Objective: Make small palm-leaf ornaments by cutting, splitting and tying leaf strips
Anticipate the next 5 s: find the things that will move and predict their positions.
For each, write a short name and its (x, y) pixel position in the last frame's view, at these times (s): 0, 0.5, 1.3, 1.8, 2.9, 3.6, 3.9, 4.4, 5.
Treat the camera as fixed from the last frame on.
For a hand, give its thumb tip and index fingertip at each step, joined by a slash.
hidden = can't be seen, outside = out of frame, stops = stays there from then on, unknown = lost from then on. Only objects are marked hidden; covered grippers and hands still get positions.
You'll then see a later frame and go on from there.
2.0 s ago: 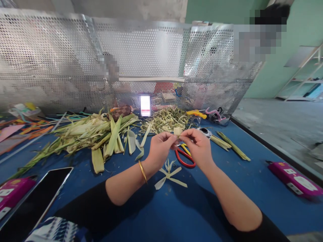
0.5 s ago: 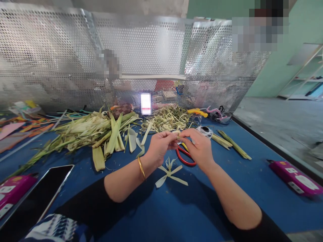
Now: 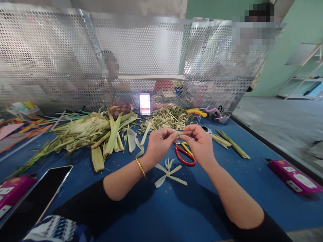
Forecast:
small folded leaf piece: (179, 134) (179, 134) (176, 133) (175, 136) (177, 135) (178, 137) (177, 135) (180, 136) (168, 128)
left hand: (177, 134)/(178, 137) (178, 134)/(179, 139) (178, 134)/(178, 138) (178, 133)/(175, 140) (179, 139)/(182, 143) (178, 138)/(179, 144) (176, 138)/(174, 145) (179, 138)/(181, 141) (168, 129)/(166, 137)
right hand: (181, 135)/(183, 131) (181, 135)/(181, 132) (177, 136)/(179, 139) (176, 140)/(178, 144) (179, 135)/(178, 134) (179, 135)/(180, 138) (178, 137)/(178, 138) (181, 135)/(181, 138) (190, 154)/(183, 146)

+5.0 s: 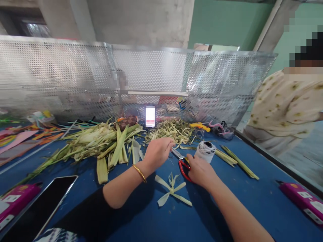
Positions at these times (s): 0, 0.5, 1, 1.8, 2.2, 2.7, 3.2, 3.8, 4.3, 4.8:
red and yellow scissors: (184, 165) (190, 156) (195, 168) (194, 162) (196, 162) (187, 168) (194, 174) stops
small folded leaf piece: (173, 143) (174, 141) (168, 137) (173, 140) (172, 140) (179, 144) (185, 155) (187, 152) (185, 151) (187, 157)
left hand: (173, 143)/(171, 151) (173, 138)/(171, 148) (168, 137)/(169, 142) (173, 139)/(170, 148) (172, 140)/(172, 146) (178, 145)/(176, 152) (185, 157)/(181, 159) (189, 157)/(189, 153) (188, 153)/(187, 156) (190, 160)/(191, 163)
right hand: (195, 170)/(188, 161) (189, 160)/(185, 144) (187, 168)/(191, 160) (185, 164)/(183, 150) (184, 162)/(184, 152) (188, 166)/(189, 166) (187, 156)/(185, 157) (188, 154)/(188, 156) stops

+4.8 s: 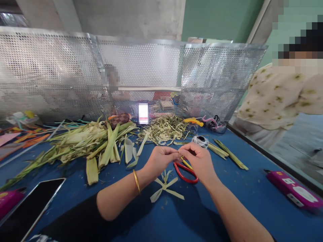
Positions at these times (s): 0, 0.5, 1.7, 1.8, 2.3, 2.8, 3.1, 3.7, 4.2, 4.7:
red and yellow scissors: (184, 169) (183, 167) (184, 159) (184, 159) (183, 159) (182, 159) (181, 159) (182, 162) (183, 168) (183, 168)
small folded leaf piece: (179, 153) (172, 147) (163, 139) (163, 139) (162, 140) (162, 139) (162, 139) (167, 142) (175, 145) (176, 150)
left hand: (181, 156)/(182, 158) (174, 148)/(173, 150) (165, 138)/(164, 141) (166, 139)/(164, 142) (165, 140)/(164, 143) (164, 141)/(163, 142) (165, 140)/(163, 143) (168, 140)/(167, 141) (177, 146)/(176, 148) (178, 148)/(177, 151)
right hand: (180, 150)/(179, 153) (181, 157)/(179, 157) (176, 161)/(176, 150) (176, 161)/(176, 150) (175, 160)/(175, 154) (172, 159)/(173, 153) (171, 159)/(173, 154) (182, 160)/(181, 154) (179, 151)/(177, 151) (175, 151)/(176, 152)

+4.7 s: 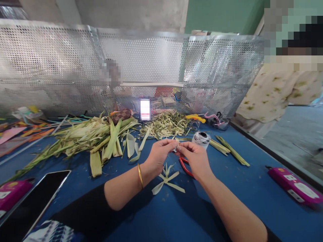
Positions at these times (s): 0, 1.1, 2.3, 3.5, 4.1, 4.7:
small folded leaf piece: (178, 145) (176, 146) (171, 155) hidden hidden hidden
dragonfly-shaped leaf ornament: (166, 181) (169, 181) (160, 167) (166, 173) (163, 168) (164, 166)
left hand: (180, 143)/(179, 146) (170, 183)/(171, 179) (165, 162)/(164, 165) (169, 172)/(171, 173) (165, 167)/(167, 170) (165, 166)/(165, 172)
right hand: (176, 146)/(177, 147) (177, 148)/(178, 150) (170, 159)/(171, 161) (168, 170)/(169, 173) (167, 166)/(165, 172) (166, 166)/(169, 167)

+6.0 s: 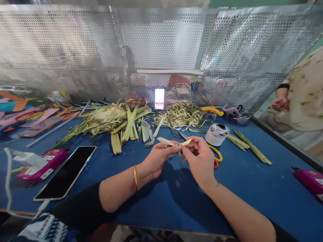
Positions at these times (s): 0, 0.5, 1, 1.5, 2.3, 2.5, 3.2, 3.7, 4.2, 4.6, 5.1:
red and yellow scissors: (213, 155) (213, 155) (213, 155) (213, 155) (213, 155) (213, 155) (213, 155) (203, 155) (215, 178) (205, 162) (209, 175)
dragonfly-shaped leaf ornament: (179, 145) (178, 145) (176, 148) (176, 150) (167, 140) (166, 141) (167, 149) (165, 143) stops
left hand: (183, 147)/(181, 147) (181, 147)/(178, 149) (183, 151)/(178, 150) (179, 151)/(180, 155) (169, 141)/(168, 144) (168, 140)/(168, 143) (170, 148)/(171, 150) (167, 142)/(168, 144) stops
right hand: (181, 145)/(187, 141) (181, 144)/(186, 139) (182, 149)/(179, 151) (182, 149)/(179, 153) (199, 132)/(198, 132) (196, 131)/(196, 132) (168, 169)/(165, 169) (213, 163)/(206, 144) (211, 164)/(205, 165) (200, 159)/(201, 157) (175, 149)/(171, 142)

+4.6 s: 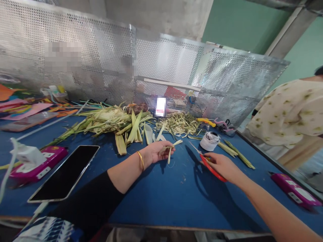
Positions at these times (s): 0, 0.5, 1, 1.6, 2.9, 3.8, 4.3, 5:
red and yellow scissors: (208, 163) (226, 166) stops
dragonfly-shaped leaf ornament: (171, 147) (173, 146) (175, 148) (175, 149) (173, 140) (176, 142) (184, 150) (179, 147)
thin white thread piece: hidden hidden hidden hidden (177, 150) (180, 148) (186, 149) (182, 150)
left hand: (173, 146)/(174, 148) (175, 146)/(177, 148) (177, 147)/(177, 149) (179, 151)/(177, 154) (176, 143)/(173, 147) (177, 144)/(177, 146) (188, 154)/(186, 154) (178, 150)/(180, 152)
right hand: (202, 162)/(202, 161) (181, 152)/(177, 146) (187, 144)/(186, 147) (193, 141)/(192, 146) (182, 157)/(180, 162) (184, 153)/(181, 159) (185, 147)/(185, 152) (187, 151)/(185, 157)

